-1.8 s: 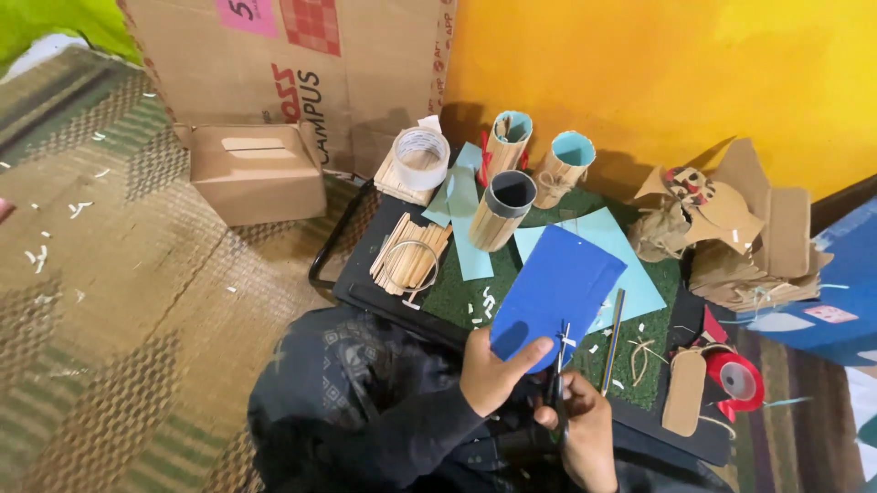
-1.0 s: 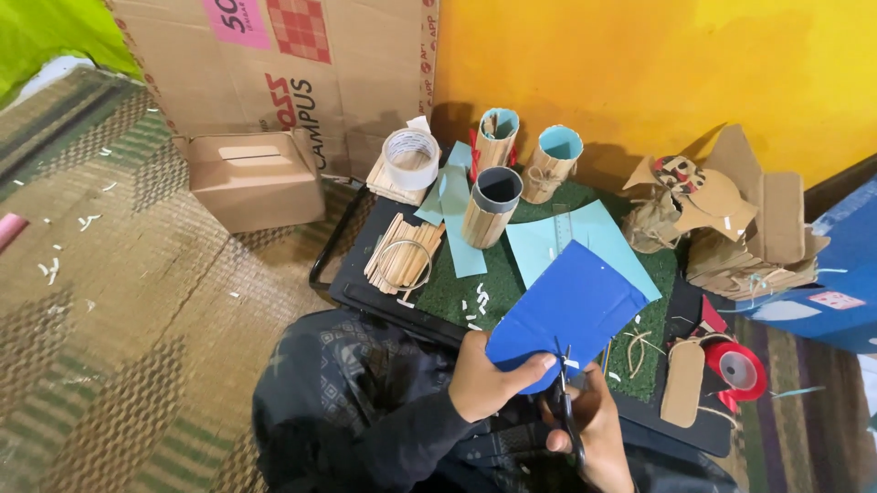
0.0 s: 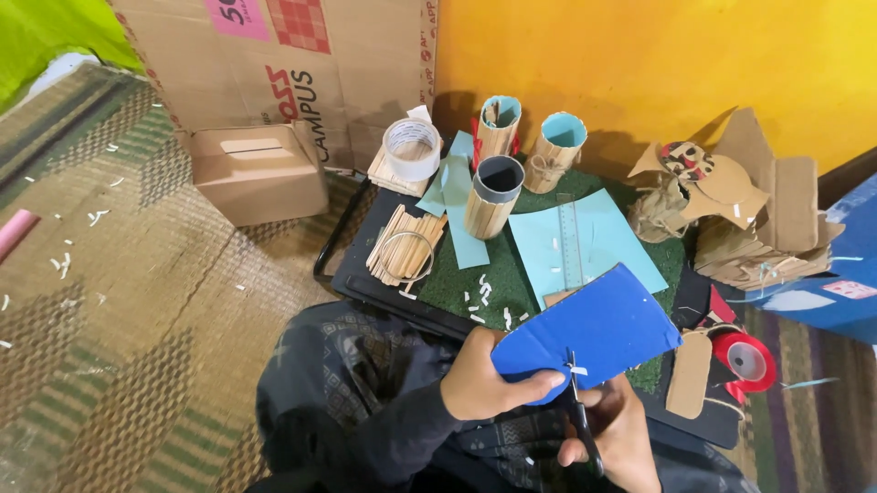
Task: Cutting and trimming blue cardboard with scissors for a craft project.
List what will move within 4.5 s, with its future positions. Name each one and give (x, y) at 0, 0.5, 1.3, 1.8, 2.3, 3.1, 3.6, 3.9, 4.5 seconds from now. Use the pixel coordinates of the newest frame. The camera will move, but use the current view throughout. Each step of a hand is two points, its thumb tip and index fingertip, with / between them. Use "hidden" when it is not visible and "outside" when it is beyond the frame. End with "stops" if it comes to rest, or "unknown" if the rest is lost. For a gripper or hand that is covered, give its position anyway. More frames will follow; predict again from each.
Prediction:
black-handled scissors: (577, 404) (574, 412) (570, 407) (568, 399) (559, 383) (575, 362) (566, 360) stops
blue cardboard sheet: (589, 330) (593, 352) (594, 364) (593, 369) (536, 233) (591, 333) (588, 340) (588, 347) (590, 349)
left hand: (552, 379)/(530, 384) (545, 394)/(522, 391) (543, 392)/(507, 389) (542, 388)/(512, 387) (505, 266)/(497, 246) (549, 334)/(528, 335) (541, 338)/(521, 337) (541, 344)/(515, 342) (542, 336)/(511, 327)
right hand: (563, 452)/(581, 364) (557, 459)/(564, 420) (549, 445)/(560, 378) (545, 434)/(562, 403) (543, 428)/(550, 385) (572, 390)/(552, 361) (556, 393)/(554, 369) (550, 394)/(549, 372) (548, 390)/(545, 363)

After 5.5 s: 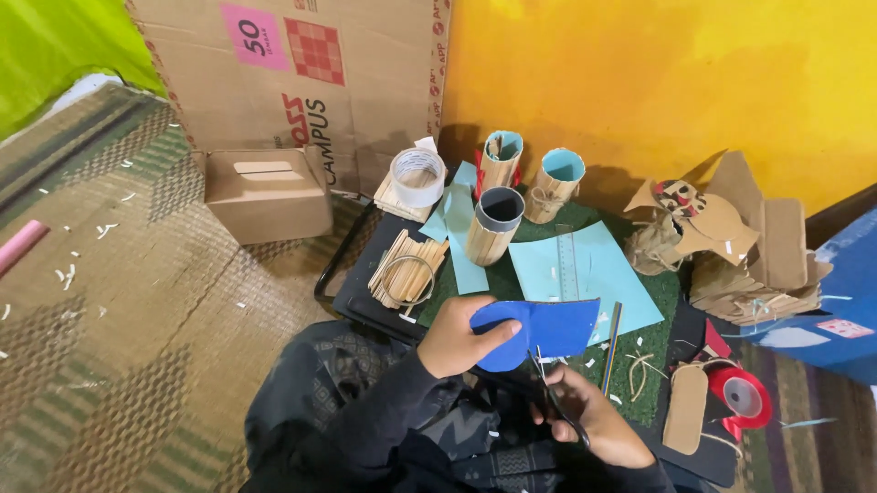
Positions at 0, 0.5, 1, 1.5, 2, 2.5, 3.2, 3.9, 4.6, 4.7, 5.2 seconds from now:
black-handled scissors: (548, 393) (559, 394) (563, 395) (575, 387) (601, 371) (625, 357) (591, 342) (574, 353) (515, 386) stops
blue cardboard sheet: (551, 327) (575, 358) (591, 375) (610, 371) (642, 369) (602, 321) (562, 296) stops
blue cardboard disc: hidden (519, 368) (523, 368) (539, 359) (573, 341) (573, 309) (517, 347) (499, 318) (496, 326) (493, 328) (488, 324)
left hand: (513, 329)/(502, 328) (531, 370)/(520, 365) (537, 374)/(521, 363) (551, 367)/(536, 352) (588, 356)/(571, 340) (590, 304)/(587, 298) (523, 343)/(527, 333) (495, 325)/(502, 310) (510, 346)/(500, 316) (507, 345)/(498, 317) (501, 332)/(499, 320)
right hand: (547, 429)/(541, 391) (547, 436)/(550, 401) (549, 435)/(559, 403) (560, 420)/(564, 390) (585, 396)/(595, 385) (613, 368)/(616, 365) (559, 352)/(574, 330) (550, 358)/(553, 346) (489, 402)/(511, 380) (488, 402)/(510, 380) (484, 407)/(507, 385)

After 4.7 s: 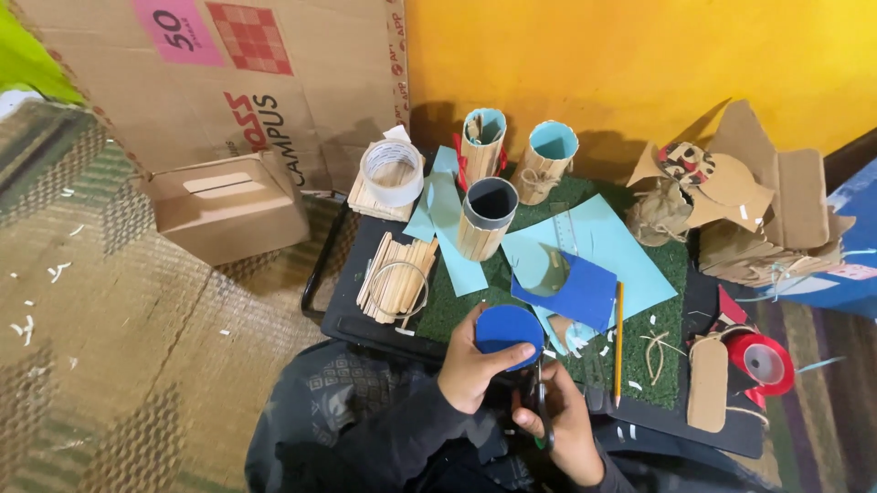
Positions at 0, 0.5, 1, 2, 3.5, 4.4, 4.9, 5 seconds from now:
black-handled scissors: (539, 390) (532, 393) (539, 396) (545, 409) (553, 410) (605, 382) (592, 393) (602, 395)
blue cardboard disc: (508, 337) (501, 333) (506, 343) (513, 360) (507, 369) (509, 370) (524, 360) (528, 368)
left hand: (527, 355)/(511, 322) (518, 341)/(513, 325) (530, 351)/(523, 333) (536, 373)/(530, 352) (529, 384)/(525, 360) (524, 384)/(523, 363) (521, 352)/(528, 351) (524, 360)/(536, 357)
right hand: (513, 415)/(532, 384) (509, 418)/(529, 388) (516, 422)/(535, 391) (522, 437)/(543, 411) (529, 445)/(547, 413) (583, 414)/(599, 382) (549, 412)/(576, 374) (557, 413)/(585, 371)

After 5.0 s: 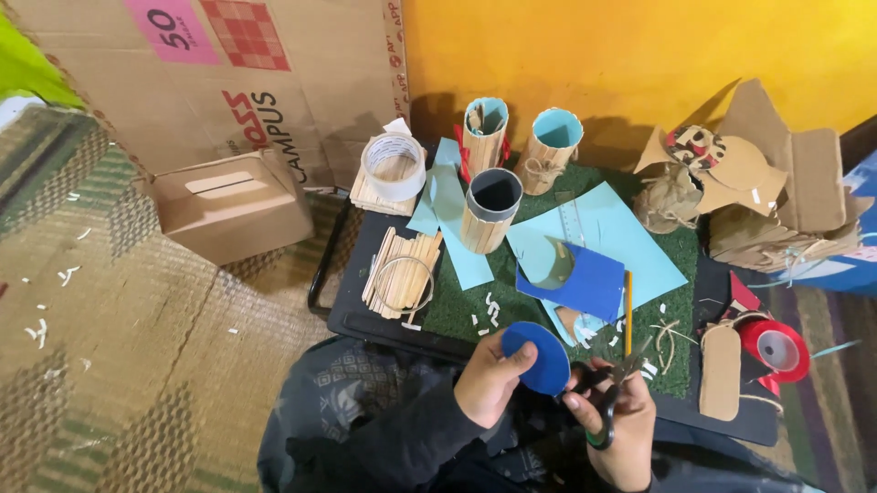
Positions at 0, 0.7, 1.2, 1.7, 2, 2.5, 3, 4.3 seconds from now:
black-handled scissors: (611, 386) (624, 381) (591, 370) (596, 375) (636, 369) (618, 357) (561, 394) (568, 405)
blue cardboard disc: (536, 359) (547, 397) (526, 339) (521, 335) (554, 358) (544, 364) (516, 342) (520, 362)
left hand: (531, 351)/(544, 348) (548, 391)/(557, 377) (522, 336)/(509, 330) (513, 333)/(511, 312) (545, 365)/(534, 357) (548, 369)/(541, 351) (521, 345)/(515, 327) (528, 371)/(519, 341)
right hand: (566, 404)/(593, 362) (583, 404)/(596, 367) (559, 390)/(567, 363) (556, 388)/(572, 359) (593, 380)/(614, 350) (590, 370)/(594, 349) (534, 423)/(545, 395) (539, 438)/(557, 404)

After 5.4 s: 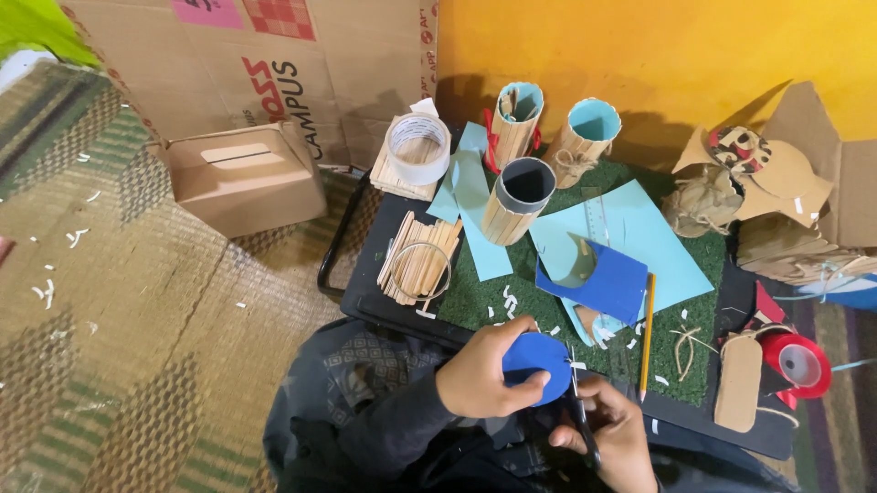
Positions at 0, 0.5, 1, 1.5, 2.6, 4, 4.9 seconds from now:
black-handled scissors: (577, 404) (577, 412) (650, 401) (575, 412) (574, 422) (573, 425) (564, 421)
blue cardboard disc: (536, 367) (532, 377) (523, 373) (530, 361) (527, 377) (515, 384) (513, 392)
left hand: (542, 379)/(538, 346) (536, 391)/(535, 359) (524, 385)/(522, 357) (539, 367)/(536, 351) (544, 387)/(541, 369) (526, 395)/(521, 382) (523, 404)/(509, 393)
right hand: (548, 438)/(569, 400) (553, 451)/(563, 408) (629, 438)/(627, 385) (551, 450)/(560, 415) (541, 452)/(560, 417) (557, 480)/(559, 428) (546, 469)/(556, 425)

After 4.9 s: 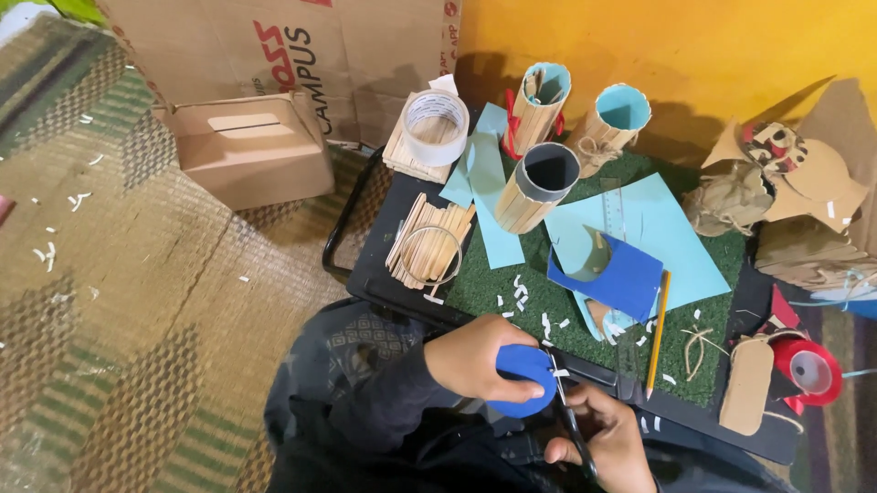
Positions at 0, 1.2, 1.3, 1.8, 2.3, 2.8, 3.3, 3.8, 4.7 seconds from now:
black-handled scissors: (566, 409) (618, 372) (608, 375) (636, 363) (577, 385) (581, 393) (584, 399) stops
blue cardboard disc: (522, 379) (520, 381) (528, 381) (559, 331) (545, 333) (548, 344) (549, 350) (548, 353) (542, 357)
left hand: (533, 391)/(518, 379) (527, 402)/(522, 374) (534, 403)/(531, 364) (574, 342)/(573, 329) (565, 347)/(564, 332) (567, 360)/(570, 346) (569, 368)/(572, 351) (566, 371)/(562, 356) (550, 373)/(532, 372)
right hand: (545, 455)/(557, 413) (575, 394)/(593, 362) (563, 395)/(579, 361) (593, 368)/(612, 346) (544, 414)/(552, 401) (547, 422)/(557, 379) (553, 432)/(561, 392) (557, 430)/(564, 385) (561, 441)/(566, 422)

